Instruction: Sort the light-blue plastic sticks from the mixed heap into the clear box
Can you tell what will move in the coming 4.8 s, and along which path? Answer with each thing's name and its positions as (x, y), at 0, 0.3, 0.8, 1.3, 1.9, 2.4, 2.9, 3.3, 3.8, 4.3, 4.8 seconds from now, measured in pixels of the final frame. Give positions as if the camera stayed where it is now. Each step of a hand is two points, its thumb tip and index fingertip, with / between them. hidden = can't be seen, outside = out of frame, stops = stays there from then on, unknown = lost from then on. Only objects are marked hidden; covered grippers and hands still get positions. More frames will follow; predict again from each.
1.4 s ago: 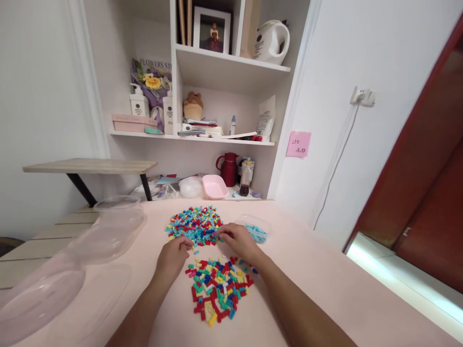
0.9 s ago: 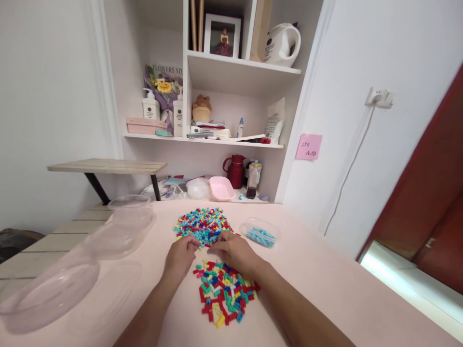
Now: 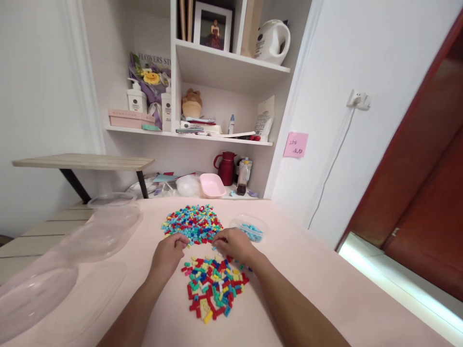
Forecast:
light-blue plastic stick: (213, 242) (214, 245) (228, 221) hidden hidden hidden hidden hidden hidden hidden hidden
light-blue plastic stick: hidden hidden hidden hidden hidden hidden hidden (218, 241) (218, 243) (240, 214) hidden
right hand: (218, 243)/(213, 245) (218, 248)/(213, 246) (231, 222)/(227, 222) (252, 209)/(249, 203) (225, 235)/(216, 228) (226, 235)/(216, 230) (223, 240)/(216, 238) (221, 243)/(215, 242) (219, 249)/(214, 246) (243, 216)/(239, 214) (227, 231)/(221, 231)

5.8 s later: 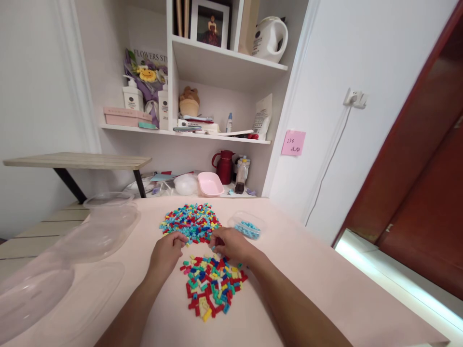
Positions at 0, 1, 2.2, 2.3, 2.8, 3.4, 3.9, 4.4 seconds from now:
light-blue plastic stick: (212, 242) (245, 209) hidden hidden hidden hidden hidden hidden
left hand: (178, 244)/(187, 242) (178, 243)/(187, 242) (183, 245)/(193, 247) (182, 244)/(192, 243) (185, 246)/(195, 248) (186, 248)/(198, 251) (180, 241)/(190, 244) (172, 237)/(181, 236)
right hand: (218, 251)/(212, 249) (248, 210)/(245, 207) (214, 239)/(204, 240) (215, 238)/(205, 237) (212, 242)/(205, 244) (213, 246)/(207, 250) (205, 246)/(197, 244) (216, 233)/(212, 230)

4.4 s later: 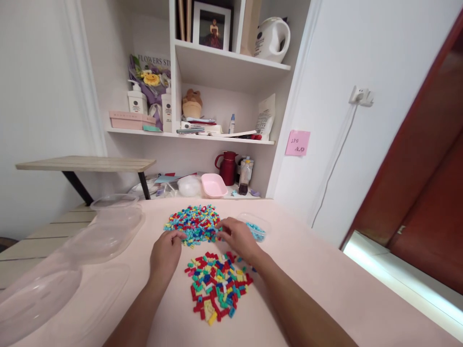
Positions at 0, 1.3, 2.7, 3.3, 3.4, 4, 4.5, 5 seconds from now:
light-blue plastic stick: hidden hidden (202, 243) (210, 241) (213, 238) hidden hidden hidden
light-blue plastic stick: hidden hidden hidden hidden hidden hidden (201, 248) (211, 243)
left hand: (176, 239)/(185, 238) (192, 248)/(202, 246) (187, 244)/(198, 244) (186, 242)/(196, 243) (186, 242)/(196, 243) (180, 241)/(190, 241) (177, 242)/(186, 241) (163, 240)/(171, 237)
right hand: (220, 235)/(216, 232) (209, 246)/(200, 240) (213, 250)/(204, 246) (215, 244)/(209, 244) (217, 240)/(212, 241) (253, 214)/(248, 209) (212, 250)/(202, 249) (214, 248)/(212, 246)

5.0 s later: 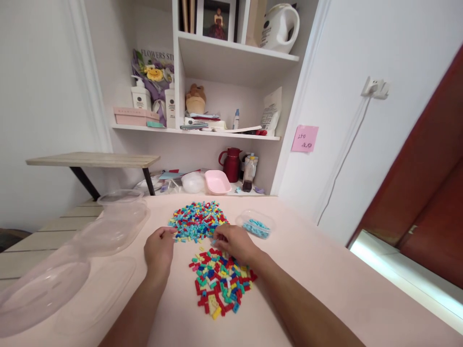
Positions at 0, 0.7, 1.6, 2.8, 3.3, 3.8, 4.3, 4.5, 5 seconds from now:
light-blue plastic stick: hidden hidden hidden (213, 236) (215, 236) (216, 236) (258, 208) hidden hidden
left hand: (168, 235)/(176, 232) (178, 235)/(187, 233) (191, 244)/(201, 249) (188, 243)/(198, 244) stops
right hand: (218, 243)/(216, 241) (260, 207)/(258, 198) (221, 242)/(217, 245) (218, 237)/(211, 237) (219, 239)/(213, 240) (221, 239)/(215, 240) (260, 209)/(256, 207) (258, 209)/(253, 204) (229, 227)/(221, 226)

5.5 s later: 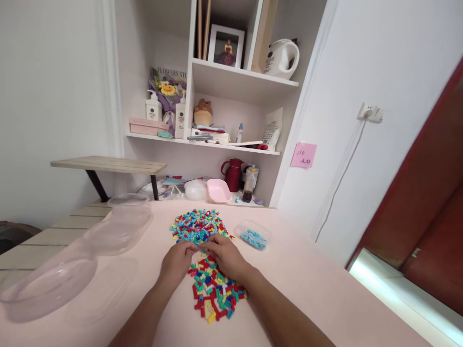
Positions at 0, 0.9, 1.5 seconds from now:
light-blue plastic stick: hidden (209, 250) (221, 238)
left hand: (188, 251)/(198, 253) (188, 251)/(198, 253) (176, 241)/(186, 239)
right hand: (211, 253)/(199, 249) (214, 253)/(208, 253) (224, 239)/(221, 238)

